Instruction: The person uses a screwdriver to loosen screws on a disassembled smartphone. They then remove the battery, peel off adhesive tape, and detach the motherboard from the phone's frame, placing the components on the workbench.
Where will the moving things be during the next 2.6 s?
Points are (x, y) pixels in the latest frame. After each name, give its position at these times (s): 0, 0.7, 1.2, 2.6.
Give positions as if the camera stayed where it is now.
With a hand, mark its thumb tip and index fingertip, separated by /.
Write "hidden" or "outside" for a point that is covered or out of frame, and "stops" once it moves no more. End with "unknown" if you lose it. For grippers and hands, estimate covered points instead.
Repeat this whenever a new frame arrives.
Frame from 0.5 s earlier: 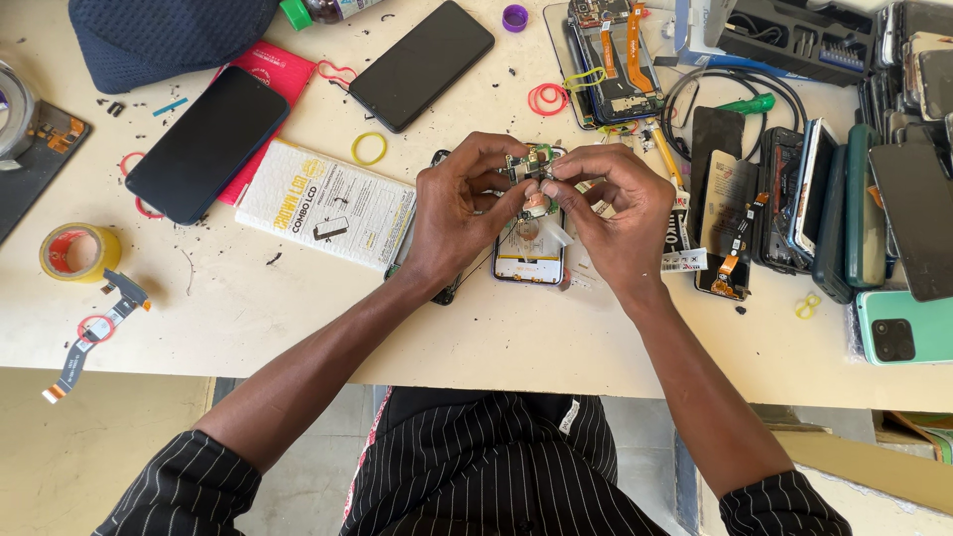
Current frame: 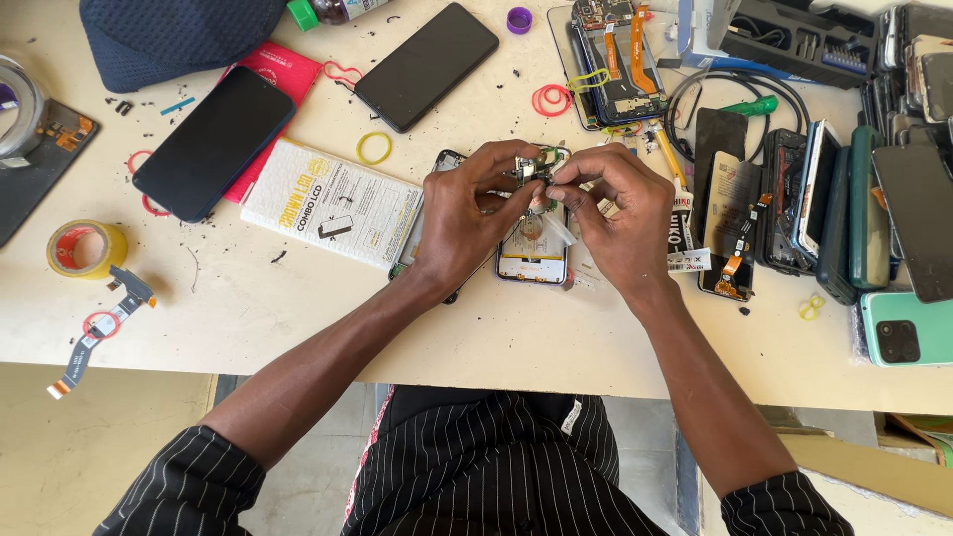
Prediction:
left hand: (536, 186)/(534, 147) (520, 171)/(510, 130) (505, 161)/(511, 131) (511, 164)/(503, 121)
right hand: (553, 186)/(561, 175) (559, 190)/(568, 177) (579, 172)/(590, 158) (568, 177)/(565, 167)

